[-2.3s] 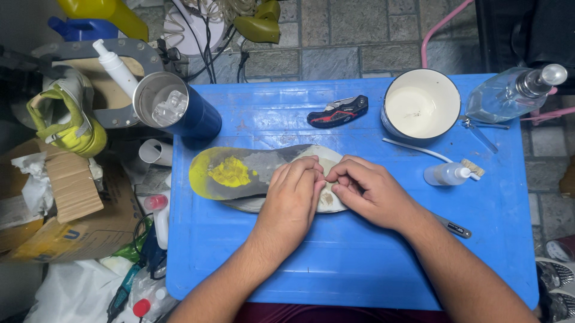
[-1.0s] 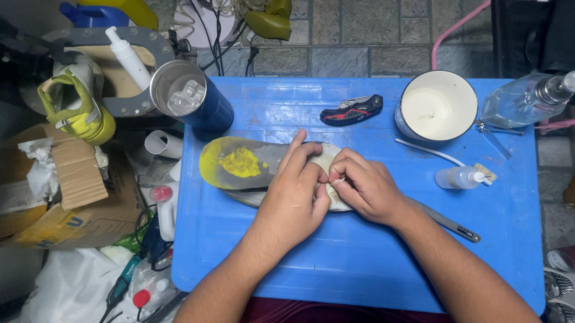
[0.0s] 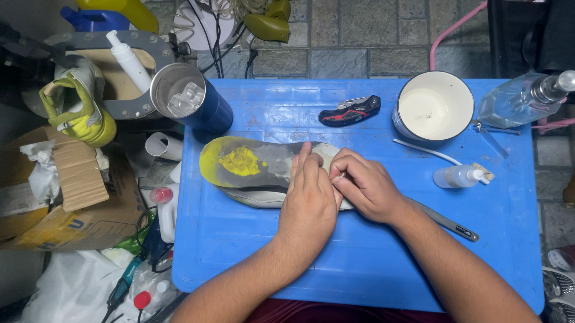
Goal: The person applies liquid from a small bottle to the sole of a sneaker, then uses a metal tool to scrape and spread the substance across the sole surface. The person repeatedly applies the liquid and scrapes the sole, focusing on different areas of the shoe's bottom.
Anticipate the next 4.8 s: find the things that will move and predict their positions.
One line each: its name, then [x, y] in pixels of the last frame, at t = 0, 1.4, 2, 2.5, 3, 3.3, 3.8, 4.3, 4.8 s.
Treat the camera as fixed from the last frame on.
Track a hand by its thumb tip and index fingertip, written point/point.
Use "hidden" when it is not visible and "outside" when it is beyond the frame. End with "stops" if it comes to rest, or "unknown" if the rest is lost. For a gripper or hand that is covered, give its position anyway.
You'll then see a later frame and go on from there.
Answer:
left hand: [336, 188]/[326, 168] [303, 221]/[311, 143] [305, 222]/[309, 145] [305, 223]/[309, 146] [306, 223]/[311, 146] [306, 224]/[309, 147] [307, 224]/[310, 145] [308, 224]/[311, 147] [306, 224]/[308, 138]
right hand: [334, 179]/[335, 175] [334, 199]/[338, 189] [332, 206]/[338, 196] [335, 195]/[338, 188] [335, 208]/[337, 198] [332, 204]/[338, 195] [343, 189]/[347, 182] [334, 208]/[336, 198] [325, 204]/[335, 195]

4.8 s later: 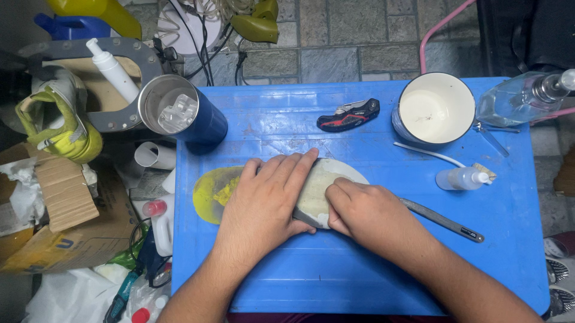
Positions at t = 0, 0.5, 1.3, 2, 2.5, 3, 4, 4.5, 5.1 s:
sneaker with worn grey and yellow sole: [282, 194] [282, 193] [279, 198] [292, 189] [295, 186] [292, 188] [293, 186] [295, 217] [310, 211]
left hand: [312, 236]/[311, 148] [313, 236]/[311, 145] [259, 232]/[227, 176] [347, 256]/[318, 193] [342, 264]/[331, 226] [269, 199]/[264, 188] [266, 181]/[255, 162] [270, 189]/[235, 148] [295, 152]/[292, 116]
right hand: [330, 213]/[340, 204] [357, 188]/[360, 191] [330, 212]/[335, 153] [348, 173]/[345, 146] [350, 172]/[349, 144] [352, 172]/[350, 144] [349, 173]/[350, 145] [339, 231]/[335, 216] [328, 232]/[314, 197]

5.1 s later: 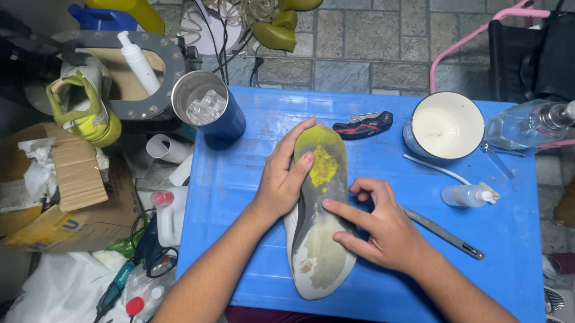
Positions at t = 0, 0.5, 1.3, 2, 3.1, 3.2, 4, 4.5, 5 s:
small clear squeeze bottle: [465, 195] [465, 195] [465, 195] [465, 195] [375, 205] [373, 200] [375, 196] [379, 195] [374, 195]
slim metal utility knife: [438, 231] [438, 231] [396, 208] [398, 203] [375, 226] stops
left hand: [311, 154]/[311, 120] [315, 155]/[313, 120] [316, 158]/[320, 126] [311, 157]/[324, 135] [306, 157]/[317, 145] [307, 157]/[318, 145] [304, 157]/[316, 145] [303, 156]/[315, 144] [297, 157]/[312, 146]
right hand: [336, 234]/[326, 198] [345, 193]/[345, 179] [383, 216]/[377, 200] [373, 211]/[373, 200] [373, 218]/[375, 187] [373, 215]/[373, 186] [374, 212]/[367, 183] [379, 209]/[373, 182] [374, 205]/[366, 179]

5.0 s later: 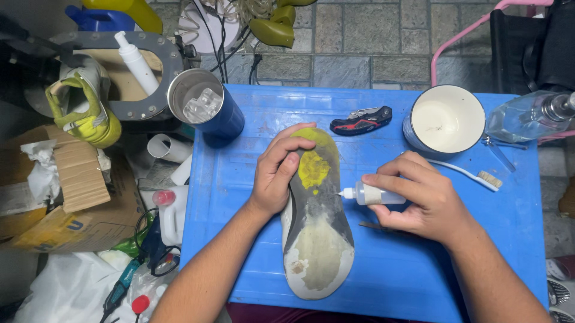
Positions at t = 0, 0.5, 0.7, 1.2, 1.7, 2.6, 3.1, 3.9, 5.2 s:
small clear squeeze bottle: [374, 193] [369, 190] [362, 188] [377, 199] [402, 176] [430, 188] stops
slim metal utility knife: [381, 227] [381, 227] [381, 227] [381, 227] [381, 227] [381, 227] [380, 220] [339, 197] [333, 209]
right hand: [374, 204]/[366, 177] [369, 199]/[362, 172] [363, 203]/[356, 174] [377, 211]/[369, 186] [399, 192]/[403, 162] [415, 256]/[430, 225] [392, 224]/[395, 211] [372, 202]/[366, 182] [344, 191]/[348, 178]

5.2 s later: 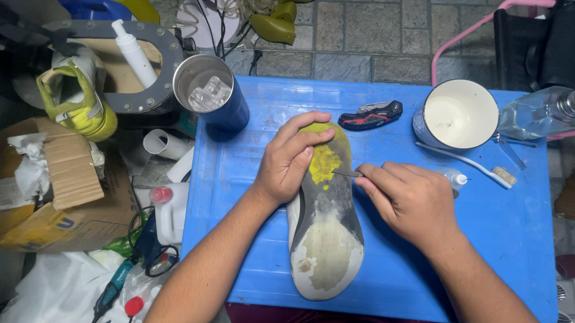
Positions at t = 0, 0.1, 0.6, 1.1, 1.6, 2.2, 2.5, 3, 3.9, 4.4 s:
slim metal utility knife: [382, 179] [382, 174] [392, 188] [396, 185] [395, 193] [388, 199] [387, 198] stops
right hand: [358, 182]/[362, 169] [358, 179]/[363, 166] [356, 186]/[363, 175] [361, 183]/[367, 172] [357, 189]/[364, 179] [362, 195]/[361, 179] [361, 191]/[361, 178] stops

